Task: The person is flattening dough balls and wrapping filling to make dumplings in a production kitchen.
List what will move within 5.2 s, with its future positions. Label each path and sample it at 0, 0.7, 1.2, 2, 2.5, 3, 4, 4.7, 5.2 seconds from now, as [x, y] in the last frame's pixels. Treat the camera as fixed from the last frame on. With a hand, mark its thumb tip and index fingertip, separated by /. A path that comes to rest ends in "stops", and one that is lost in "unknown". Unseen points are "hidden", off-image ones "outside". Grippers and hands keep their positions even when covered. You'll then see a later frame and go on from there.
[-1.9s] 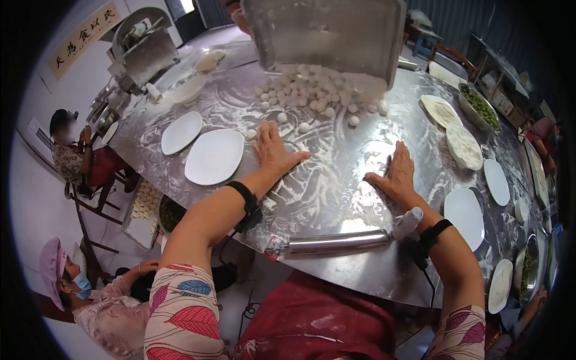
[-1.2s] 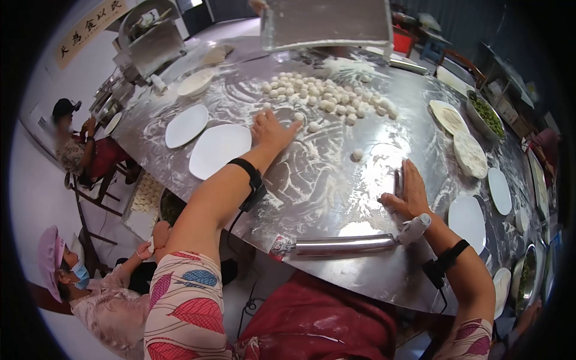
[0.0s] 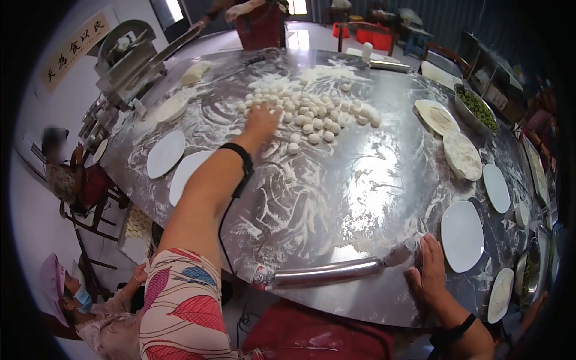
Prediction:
white dough ball: hidden hidden hidden [263, 232] [249, 232] [250, 233] [251, 235] [251, 235] [254, 230]
left hand: [280, 110]/[265, 101] [272, 96]/[272, 94] [315, 163]/[313, 145] [269, 244]/[265, 219] [253, 243]/[249, 228] [283, 235]/[261, 197] [233, 234]/[235, 222] [263, 243]/[248, 204] [253, 257]/[256, 228]
right hand: [407, 270]/[425, 241] [405, 265]/[419, 237] [400, 266]/[414, 238] [403, 306]/[412, 282] stops

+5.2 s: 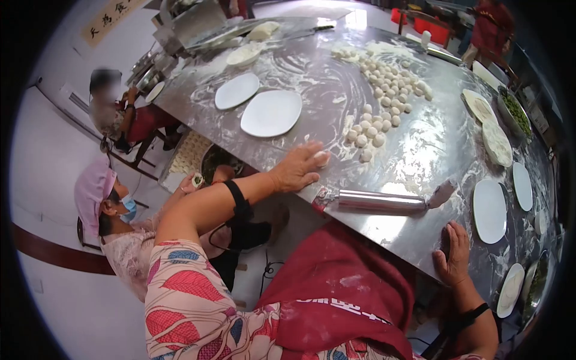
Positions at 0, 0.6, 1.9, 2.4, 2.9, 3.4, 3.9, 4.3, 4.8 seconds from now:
white dough ball: [321, 158] [325, 104] stops
white dough ball: hidden [353, 135] [349, 148] [331, 156] [294, 162] [294, 158] [297, 157] stops
white dough ball: hidden [361, 141] [361, 154] [349, 167] [341, 169] [334, 169] stops
left hand: [319, 180]/[326, 154] [358, 143]/[347, 131] [352, 153]/[354, 145] [332, 155]/[335, 151] [296, 164]/[298, 156] [297, 164]/[299, 153] [302, 163]/[302, 153] [327, 160]/[317, 128] [362, 169]/[355, 130]
right hand: [437, 251]/[451, 227] [440, 249]/[452, 226] [355, 158]/[357, 148] [347, 173]/[348, 167] [343, 175]/[341, 163] [334, 177]/[330, 164] [386, 189]/[384, 164] [452, 242]/[463, 225] [444, 243]/[456, 227]

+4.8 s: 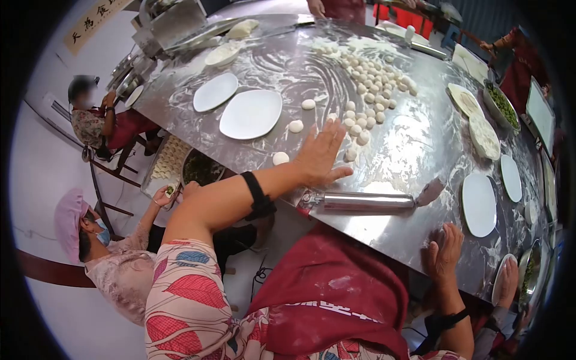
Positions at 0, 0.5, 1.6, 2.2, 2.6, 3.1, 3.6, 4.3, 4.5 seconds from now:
left hand: [347, 170]/[339, 129] [356, 163]/[347, 116] [332, 177]/[336, 149] [349, 132]/[355, 119] [312, 160]/[314, 149] [334, 171]/[333, 137] [349, 156]/[359, 147] [308, 171]/[300, 136] [313, 174]/[305, 139]

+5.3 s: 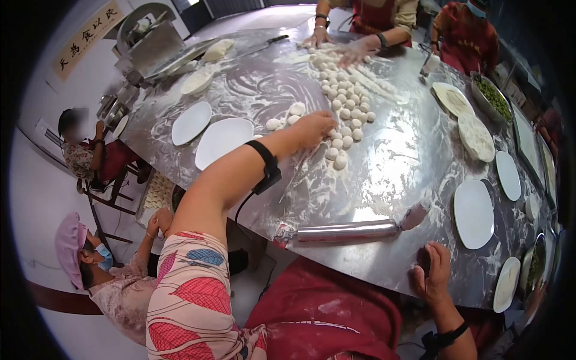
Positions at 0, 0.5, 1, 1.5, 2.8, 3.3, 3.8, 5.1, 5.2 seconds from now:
white dough ball: hidden [278, 189] [260, 208] hidden [263, 206] hidden hidden hidden hidden
left hand: [325, 136]/[336, 126] [281, 190]/[283, 180] [274, 212]/[268, 179] [291, 211]/[284, 176] [277, 219]/[263, 173] [336, 150]/[339, 133] [325, 165]/[328, 159] [320, 190]/[318, 159] [331, 186]/[329, 161]

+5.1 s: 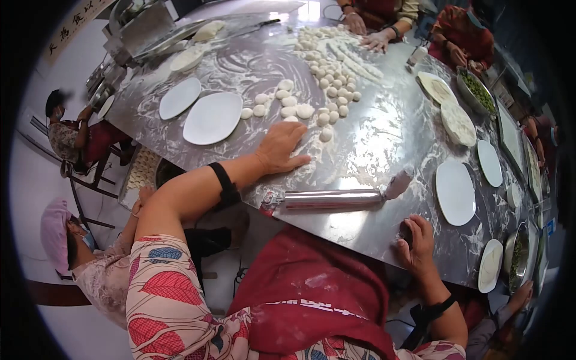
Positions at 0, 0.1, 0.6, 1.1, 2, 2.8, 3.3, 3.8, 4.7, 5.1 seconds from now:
white dough ball: [326, 135] [326, 135] [289, 160] [313, 154] [352, 144] stops
white dough ball: hidden hidden hidden hidden [324, 131] [276, 168] [277, 169] [278, 169] [280, 168] [353, 171]
white dough ball: hidden hidden hidden hidden hidden hidden hidden [323, 119] [279, 150] [257, 166]
left hand: [307, 159]/[306, 128] [318, 155]/[317, 131] [289, 166]/[290, 155] [290, 176]/[281, 139] [330, 140]/[321, 121] [284, 174]/[282, 148] [311, 157]/[306, 128] [323, 120]/[324, 111] [290, 170]/[282, 135] [259, 191]/[252, 148]

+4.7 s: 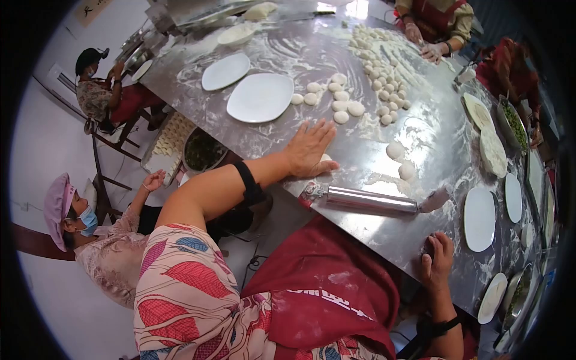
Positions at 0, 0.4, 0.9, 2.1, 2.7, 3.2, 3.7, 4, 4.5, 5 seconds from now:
white dough ball: [325, 161] [395, 179] stops
white dough ball: [328, 143] [304, 155] [390, 162] stops
white dough ball: hidden hidden hidden [348, 148] [350, 147] [289, 155] stops
white dough ball: hidden hidden hidden [360, 135] [360, 135] [360, 135] [360, 135] [360, 133] [274, 148] hidden
left hand: [336, 165]/[332, 129] [302, 181]/[300, 135] [395, 132]/[399, 115] [336, 160]/[330, 126] [354, 160]/[354, 136] [297, 164]/[294, 145] [323, 165]/[315, 126] [357, 141]/[368, 127] [276, 152]/[279, 139] [300, 168]/[303, 126]

